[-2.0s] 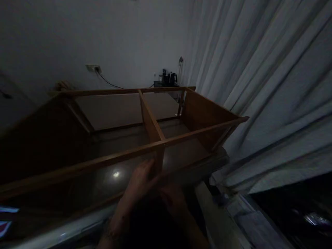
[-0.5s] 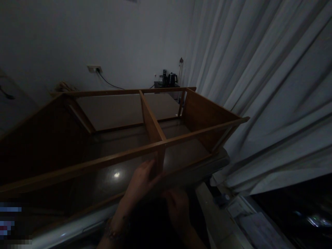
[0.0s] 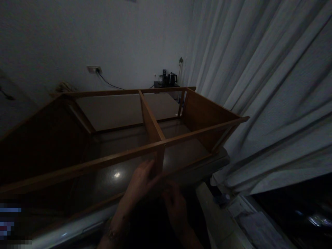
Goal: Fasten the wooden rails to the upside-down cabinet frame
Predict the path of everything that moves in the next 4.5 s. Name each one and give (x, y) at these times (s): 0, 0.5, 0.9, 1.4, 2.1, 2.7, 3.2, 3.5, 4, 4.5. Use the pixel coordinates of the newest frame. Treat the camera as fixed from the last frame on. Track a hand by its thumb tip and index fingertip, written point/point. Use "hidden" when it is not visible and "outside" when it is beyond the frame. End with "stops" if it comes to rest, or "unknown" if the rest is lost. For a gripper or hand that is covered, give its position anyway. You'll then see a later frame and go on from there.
right hand: (165, 192)/(164, 183) (163, 198)/(158, 188) (161, 197)/(157, 190) (167, 191)/(160, 187) (168, 192)/(167, 190) (166, 193)/(168, 195) (165, 190)/(162, 195) (163, 193)/(161, 190) (162, 197)/(160, 191) (162, 195)/(159, 194)

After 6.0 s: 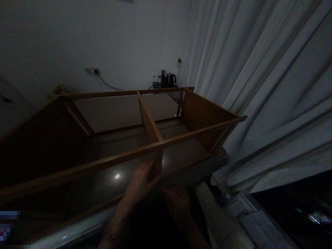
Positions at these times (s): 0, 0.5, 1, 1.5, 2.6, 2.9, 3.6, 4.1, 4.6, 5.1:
right hand: (166, 194)/(162, 191) (167, 193)/(163, 187) (164, 196)/(161, 190) (163, 199)/(159, 191) (159, 194)/(158, 193) (162, 193)/(162, 192) (168, 190)/(162, 195) (171, 187)/(162, 201) (165, 192)/(167, 195) (166, 189)/(158, 204)

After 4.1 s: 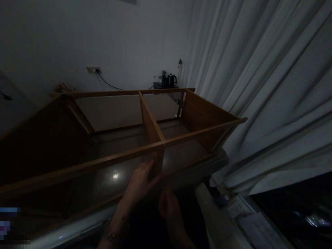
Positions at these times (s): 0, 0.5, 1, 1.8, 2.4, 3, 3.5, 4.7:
left hand: (161, 173)/(159, 165) (162, 173)/(158, 165) (162, 173)/(158, 164) (162, 173)/(159, 165) (162, 173)/(159, 165) (162, 173)/(158, 164) (158, 178)/(156, 166) (164, 181)/(159, 168)
right hand: (170, 187)/(161, 202) (164, 192)/(166, 196) (166, 189)/(156, 204) (167, 186)/(163, 201) (165, 186)/(165, 202) (165, 189)/(165, 205) (169, 187)/(169, 205) unknown

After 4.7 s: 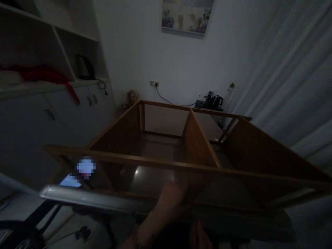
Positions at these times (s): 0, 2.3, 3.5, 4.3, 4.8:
left hand: (190, 208)/(188, 190) (179, 206)/(175, 195) (189, 203)/(189, 184) (192, 189)/(193, 187) (199, 200)/(195, 186)

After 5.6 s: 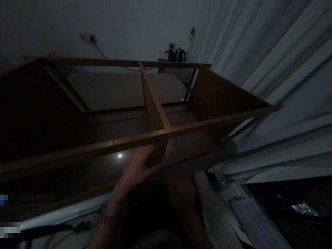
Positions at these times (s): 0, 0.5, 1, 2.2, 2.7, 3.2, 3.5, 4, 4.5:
small metal hex key: (165, 178) (162, 178) (161, 177) (162, 176) (161, 178) (159, 179) (159, 179) (162, 176) (161, 176)
right hand: (169, 177)/(166, 183) (165, 180)/(161, 182) (164, 181)/(159, 181) (164, 178)/(162, 186) (164, 175)/(155, 190) (162, 179)/(155, 189) (160, 181)/(158, 186) (165, 175)/(158, 191) (165, 175)/(157, 180)

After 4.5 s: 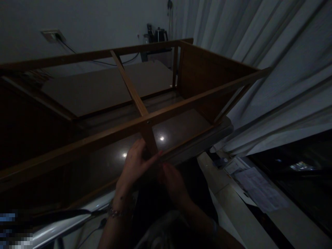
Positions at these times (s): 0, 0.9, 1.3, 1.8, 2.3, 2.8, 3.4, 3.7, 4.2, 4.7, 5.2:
right hand: (164, 163)/(159, 170) (161, 175)/(159, 174) (160, 172)/(159, 175) (167, 166)/(163, 170) (167, 170)/(168, 172) (162, 169)/(163, 176) (163, 173)/(159, 170) (163, 176)/(156, 167) (157, 176)/(157, 174) (168, 166)/(161, 169) (165, 170)/(159, 169)

